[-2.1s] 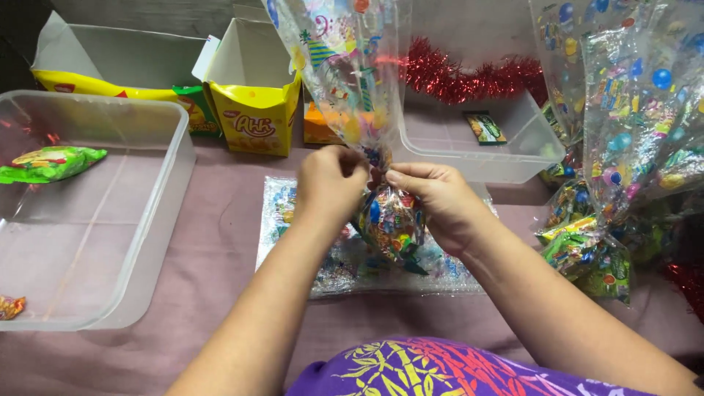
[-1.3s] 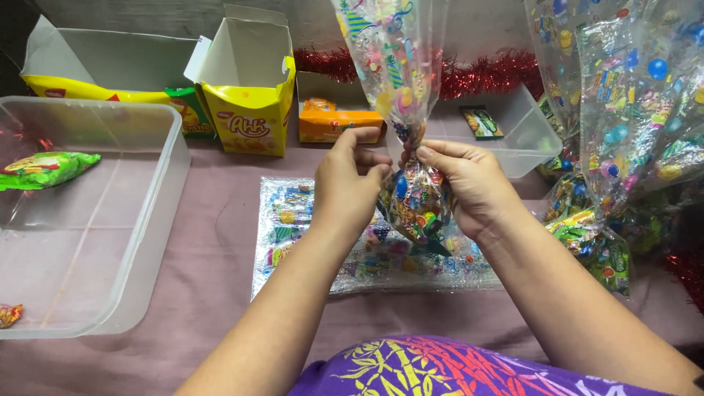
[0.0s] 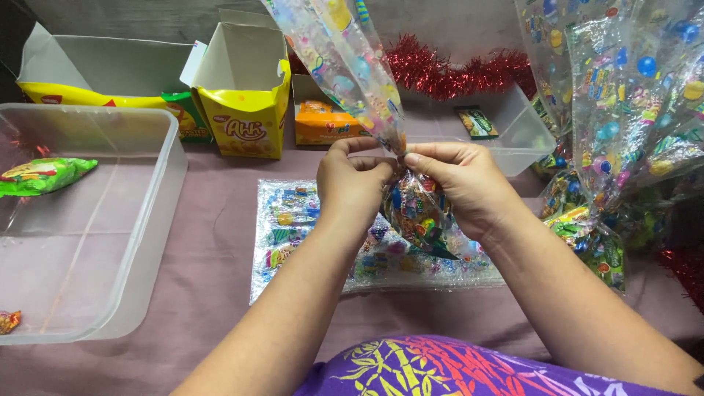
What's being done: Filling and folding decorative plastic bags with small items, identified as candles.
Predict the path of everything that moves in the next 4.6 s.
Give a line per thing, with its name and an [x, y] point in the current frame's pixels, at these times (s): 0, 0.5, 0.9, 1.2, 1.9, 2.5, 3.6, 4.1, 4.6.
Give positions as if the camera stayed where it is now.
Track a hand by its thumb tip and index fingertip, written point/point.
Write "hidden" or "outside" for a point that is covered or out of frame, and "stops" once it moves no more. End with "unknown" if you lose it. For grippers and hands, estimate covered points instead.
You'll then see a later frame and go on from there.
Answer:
printed plastic bag filled with snacks: [415, 195] [416, 198] [421, 193] [434, 203] [412, 184] [407, 189] [412, 204] [404, 198] [406, 202]
left hand: [389, 168]/[376, 146] [397, 181]/[372, 149] [406, 158]/[379, 142] [444, 163]/[443, 141] [415, 142]/[408, 137] [406, 142]/[401, 140] [436, 157]/[430, 158] [413, 156]/[414, 167] [422, 165]/[416, 176]
right hand: [409, 158]/[406, 148] [406, 166]/[407, 153] [420, 160]/[419, 148] [424, 150]/[418, 146] [417, 141]/[419, 136] [422, 155]/[415, 154] [427, 140]/[450, 122] [424, 151]/[429, 147] [425, 170]/[425, 170]

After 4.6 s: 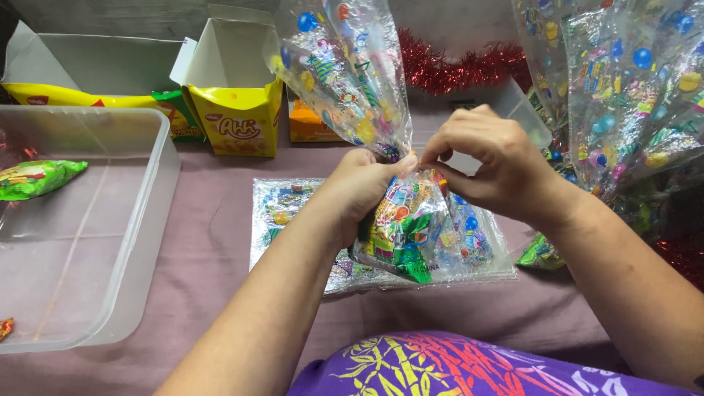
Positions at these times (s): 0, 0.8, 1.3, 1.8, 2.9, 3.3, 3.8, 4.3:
left hand: [420, 159]/[414, 171] [413, 157]/[405, 147] [417, 147]/[403, 145] [415, 146]/[401, 145] [410, 142]/[395, 145] [407, 148]/[393, 148] [411, 156]/[404, 145] [413, 143]/[401, 149]
right hand: [423, 165]/[424, 165] [413, 162]/[421, 159] [427, 155]/[417, 147] [414, 164]/[413, 164] [414, 164]/[409, 142] [413, 160]/[411, 153] [416, 174]/[418, 182] [418, 163]/[412, 149]

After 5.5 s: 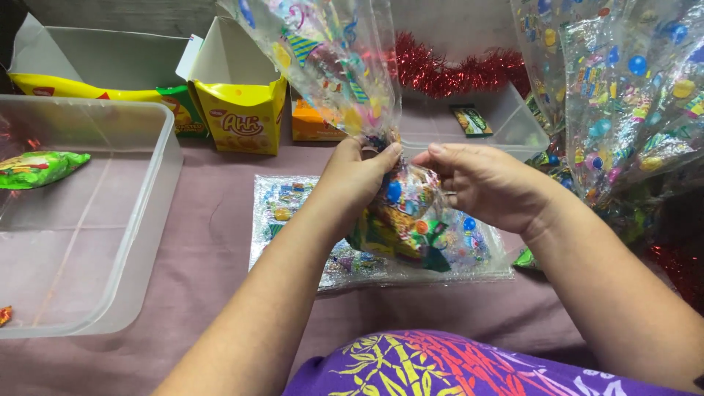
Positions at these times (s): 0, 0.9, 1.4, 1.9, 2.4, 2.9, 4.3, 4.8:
printed plastic bag filled with snacks: [403, 196] [415, 229] [437, 251] [443, 242] [425, 221] [445, 231] [576, 201] [573, 210]
left hand: [405, 145]/[394, 147] [430, 135]/[359, 140] [398, 150]/[393, 141] [383, 138]/[369, 131] [460, 236]/[412, 190] [458, 250]/[419, 224] [544, 196]/[545, 178] [520, 197]/[521, 183]
right hand: [431, 148]/[412, 162] [405, 213]/[399, 186] [423, 239]/[406, 216] [428, 247]/[405, 185] [415, 213]/[405, 165] [444, 156]/[455, 153] [598, 230]/[601, 213] [519, 232]/[515, 222]

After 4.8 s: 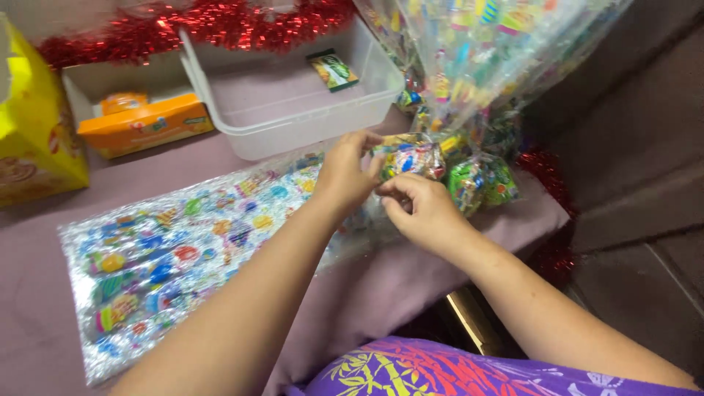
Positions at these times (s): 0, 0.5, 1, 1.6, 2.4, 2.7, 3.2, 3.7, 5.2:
empty printed plastic bag: [231, 240] [216, 262] [208, 270] [214, 251] [169, 127] [81, 180] [116, 171] [98, 154] [137, 177]
left hand: [381, 157]/[380, 141] [158, 231]/[113, 217] [113, 266]/[46, 264] [38, 283]/outside [218, 201]/[206, 192] [255, 237]/[99, 171] [226, 227]/[190, 200] [165, 228]/[151, 226] [124, 150]/[177, 165]
right hand: [384, 199]/[379, 190] [343, 212]/[360, 190] [360, 183]/[362, 172] [337, 162]/[349, 162] [312, 155]/[306, 142] [295, 195]/[294, 153] [306, 171]/[320, 169] [295, 179]/[288, 179] [301, 121]/[285, 120]

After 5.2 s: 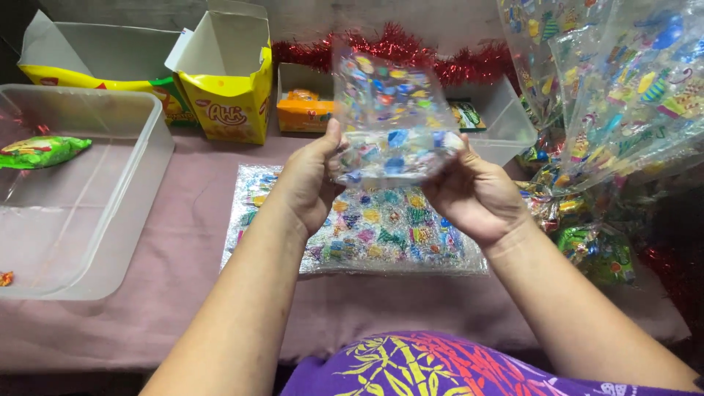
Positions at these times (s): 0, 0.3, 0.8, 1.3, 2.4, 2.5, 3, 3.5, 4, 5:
empty printed plastic bag: [391, 121] [393, 124] [372, 116] [372, 120] [378, 121] [382, 122] [388, 119] [399, 120] stops
left hand: [341, 116]/[358, 139] [334, 100]/[342, 115] [316, 164]/[306, 134] [321, 177]/[322, 156] [329, 172]/[325, 165] [329, 172]/[326, 166] [339, 173]/[332, 167] [333, 173]/[331, 177] [344, 167]/[336, 147] [350, 166]/[340, 154]
right hand: [458, 135]/[446, 131] [433, 164]/[425, 152] [438, 162]/[455, 144] [422, 179]/[440, 146] [450, 178]/[450, 170] [449, 177]/[447, 167] [444, 172]/[469, 160] [458, 182]/[466, 181] [454, 174]/[468, 166] [458, 167]/[463, 151]

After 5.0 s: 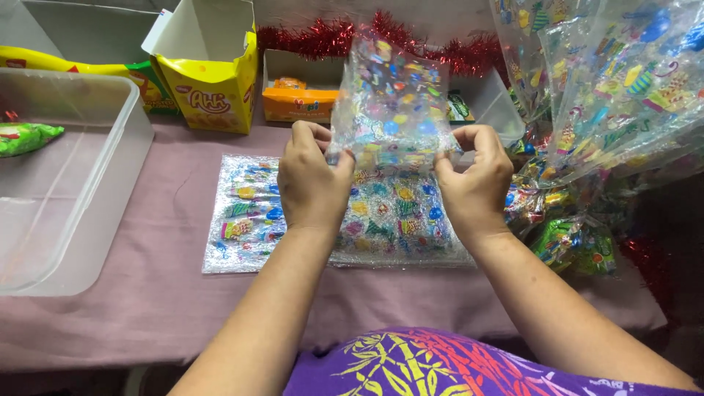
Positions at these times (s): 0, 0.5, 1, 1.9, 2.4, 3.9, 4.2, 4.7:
empty printed plastic bag: [394, 108] [376, 107] [378, 114] [379, 111] [383, 121] [363, 106] [374, 110] [381, 117]
left hand: [338, 155]/[328, 141] [317, 160]/[312, 152] [317, 150]/[315, 140] [310, 160]/[313, 137] [307, 161]/[309, 139] [314, 156]/[308, 142] [336, 161]/[330, 154] [317, 170]/[314, 168]
right hand: [448, 157]/[453, 141] [446, 163]/[452, 165] [462, 127]/[438, 135] [442, 136]/[432, 139] [433, 133]/[432, 131] [419, 165]/[438, 125] [435, 157]/[453, 133] [437, 175]/[443, 165]

